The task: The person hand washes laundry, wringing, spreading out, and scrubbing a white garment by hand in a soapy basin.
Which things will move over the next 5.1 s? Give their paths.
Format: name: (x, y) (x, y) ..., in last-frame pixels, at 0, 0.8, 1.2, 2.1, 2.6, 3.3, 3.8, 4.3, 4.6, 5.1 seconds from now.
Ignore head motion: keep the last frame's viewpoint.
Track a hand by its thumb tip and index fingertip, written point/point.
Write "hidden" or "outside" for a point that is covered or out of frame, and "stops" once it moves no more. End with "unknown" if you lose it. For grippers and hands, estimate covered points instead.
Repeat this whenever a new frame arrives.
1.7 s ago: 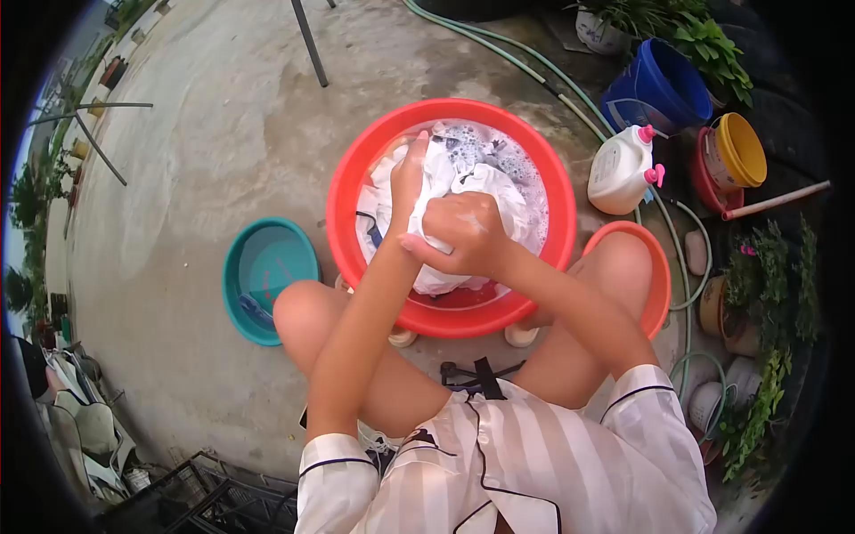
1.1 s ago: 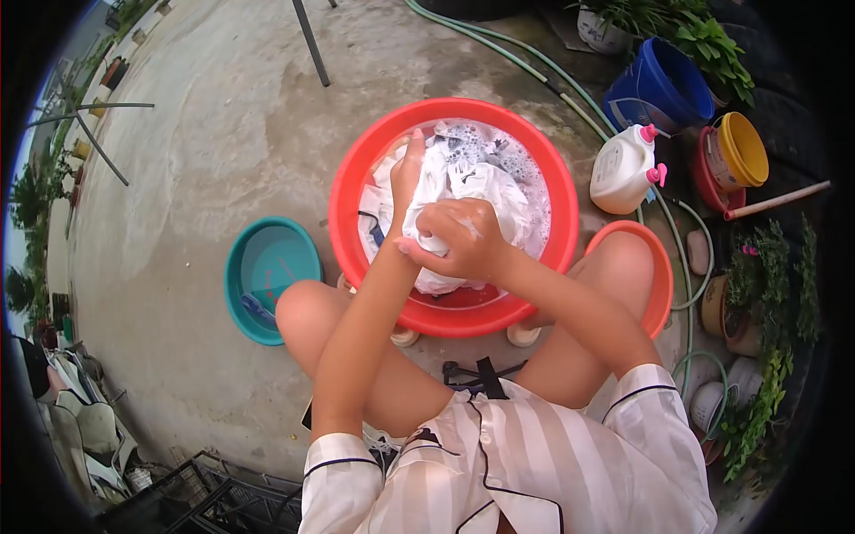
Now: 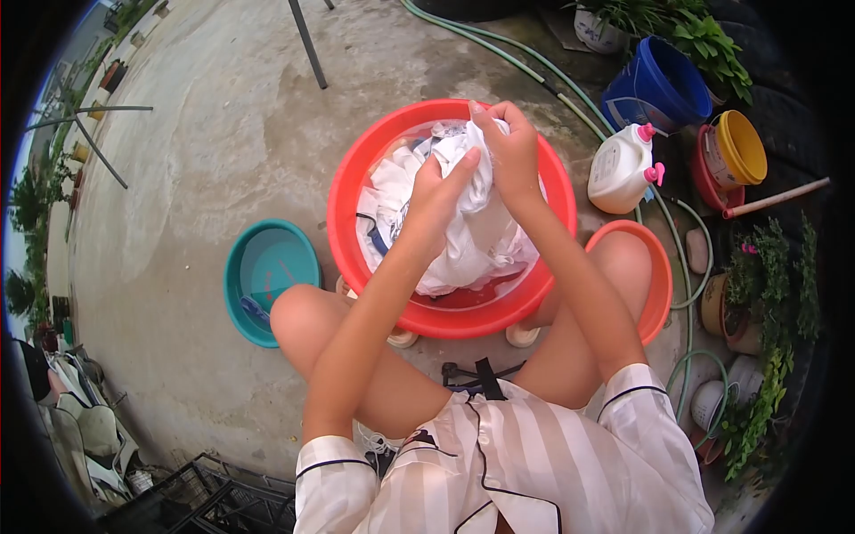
white garment: (473, 214) (444, 213) (442, 218) (455, 239) (465, 227) (433, 221) (448, 211) (445, 212) (469, 217) (471, 217)
left hand: (472, 149)/(472, 144) (395, 171)/(403, 154) (385, 160)/(398, 144) (427, 254)/(422, 194) (453, 219)/(450, 209) (347, 134)/(391, 142) (421, 145)/(433, 171) (427, 144)/(439, 152) (448, 163)/(469, 154) (450, 159)/(471, 162)
right hand: (475, 108)/(483, 126) (453, 178)/(441, 161) (455, 209)/(437, 189) (479, 226)/(471, 197) (475, 169)/(463, 172) (472, 162)/(448, 153) (412, 231)/(435, 225) (416, 244)/(446, 239) (451, 133)/(461, 155) (453, 138)/(464, 154)

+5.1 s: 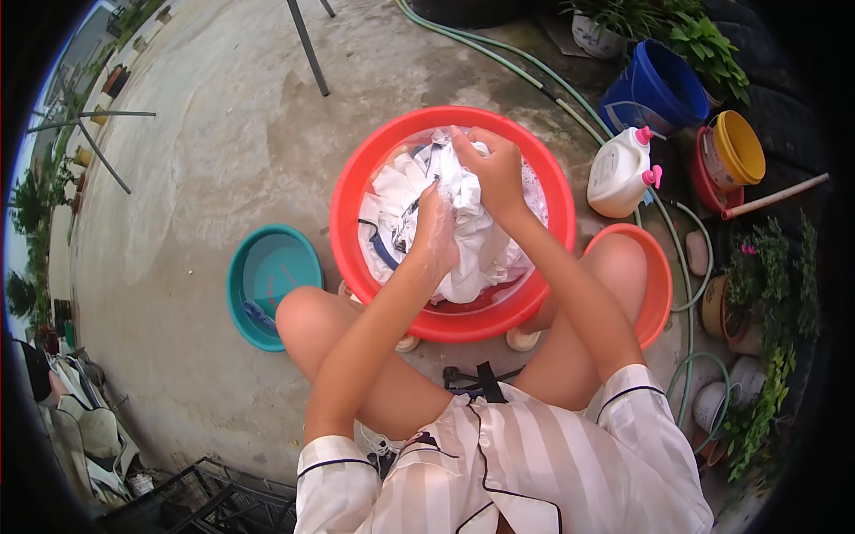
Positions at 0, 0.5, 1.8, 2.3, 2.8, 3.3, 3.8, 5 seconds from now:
left hand: (449, 164)/(469, 168) (442, 163)/(458, 163) (438, 160)/(455, 161) (444, 165)/(462, 163) (448, 171)/(465, 165) (445, 165)/(466, 164) (440, 160)/(453, 160) (446, 165)/(463, 162)
right hand: (451, 144)/(462, 159) (447, 142)/(463, 164) (435, 171)/(459, 185) (444, 156)/(464, 171) (450, 143)/(466, 161) (449, 145)/(465, 164) (431, 161)/(452, 176) (450, 140)/(461, 156)

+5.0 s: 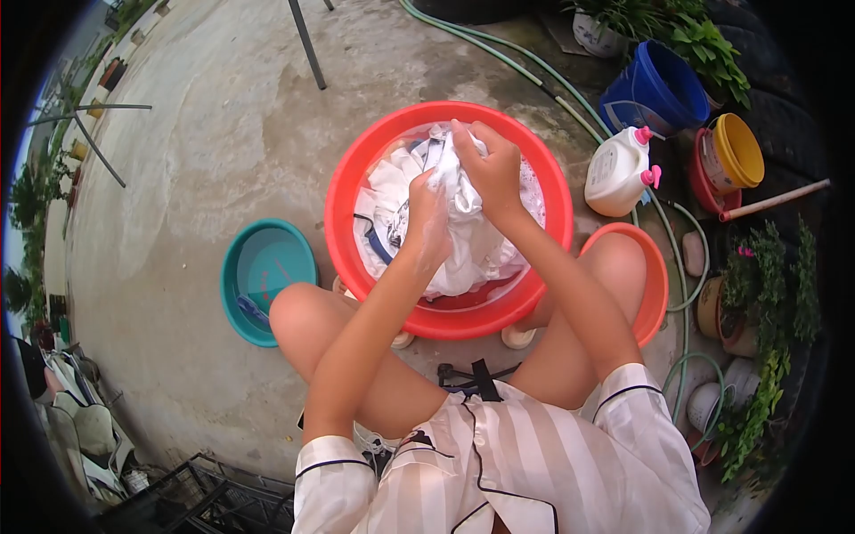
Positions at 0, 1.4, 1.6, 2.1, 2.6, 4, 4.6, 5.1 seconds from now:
white garment: (465, 220) (447, 206) (454, 226) (452, 235) (442, 226) (456, 224) (452, 235) (461, 224)
left hand: (445, 161)/(463, 158) (424, 155)/(433, 160) (434, 152)/(453, 151) (432, 159)/(450, 156) (426, 158)/(442, 159) (427, 157)/(448, 151) (423, 163)/(444, 157) (437, 165)/(456, 156)
right hand: (450, 135)/(460, 152) (403, 236)/(431, 237) (430, 160)/(450, 174) (424, 175)/(447, 188) (412, 211)/(438, 217) (436, 153)/(451, 166) (424, 178)/(447, 190) (442, 147)/(459, 166)

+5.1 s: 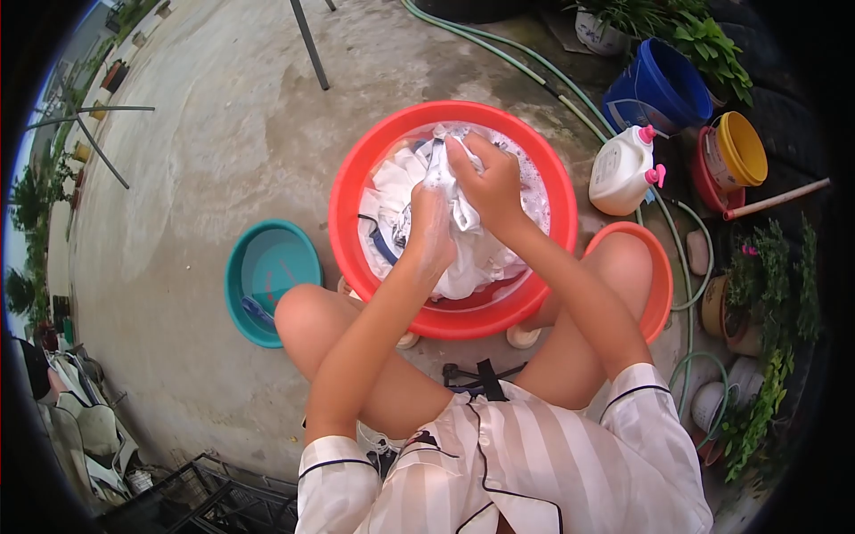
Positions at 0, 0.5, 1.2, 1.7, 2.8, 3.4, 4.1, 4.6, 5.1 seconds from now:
right hand: (447, 147)/(465, 166) (452, 139)/(456, 153) (442, 159)/(458, 175) (451, 149)/(467, 167) (453, 146)/(468, 167) (457, 139)/(469, 160) (441, 169)/(459, 185) (457, 138)/(467, 159) (459, 132)/(468, 155)

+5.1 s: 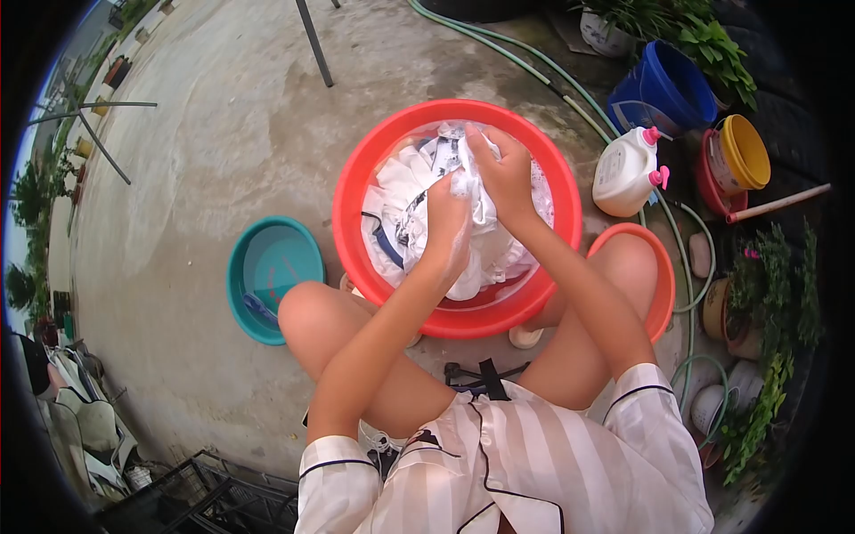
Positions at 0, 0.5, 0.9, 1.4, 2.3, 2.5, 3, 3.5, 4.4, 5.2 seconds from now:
white garment: (482, 224) (466, 230) (453, 208) (454, 220) (477, 221) (456, 221) (472, 229) (478, 222) (454, 220) (476, 221)
left hand: (467, 166)/(480, 159) (449, 158)/(465, 157) (435, 154)/(449, 148) (433, 156)/(446, 147) (462, 166)/(472, 157) (431, 148)/(445, 157) (449, 163)/(465, 156) (464, 168)/(478, 164) (440, 161)/(455, 155) (461, 167)/(477, 165)
right hand: (468, 131)/(476, 154) (448, 162)/(467, 182) (421, 223)/(446, 228) (430, 207)/(453, 216) (463, 145)/(478, 166) (429, 210)/(455, 220) (453, 159)/(470, 178) (464, 136)/(476, 157) (428, 207)/(452, 215) (463, 141)/(472, 160)

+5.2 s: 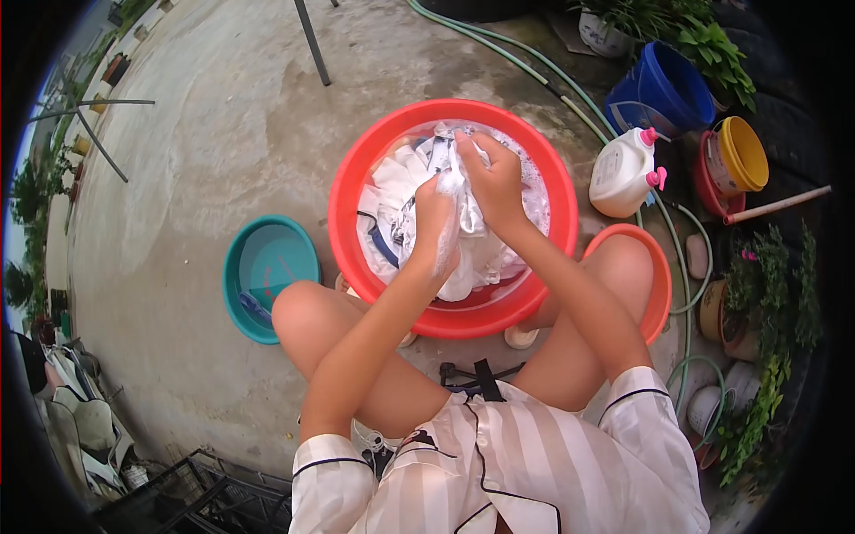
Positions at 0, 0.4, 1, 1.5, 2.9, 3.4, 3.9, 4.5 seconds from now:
white garment: (470, 222) (451, 233) (455, 232) (449, 220) (469, 220) (473, 219) (462, 227) (468, 225)
left hand: (455, 167)/(471, 165) (434, 162)/(450, 153) (442, 163)/(456, 156) (430, 158)/(444, 152) (452, 168)/(466, 159) (458, 167)/(474, 165) (448, 161)/(462, 158) (452, 168)/(465, 168)
right hand: (458, 140)/(466, 160) (429, 181)/(452, 197) (437, 174)/(457, 190) (424, 200)/(447, 212) (460, 141)/(465, 163) (464, 130)/(471, 154) (448, 154)/(463, 174) (450, 154)/(466, 174)

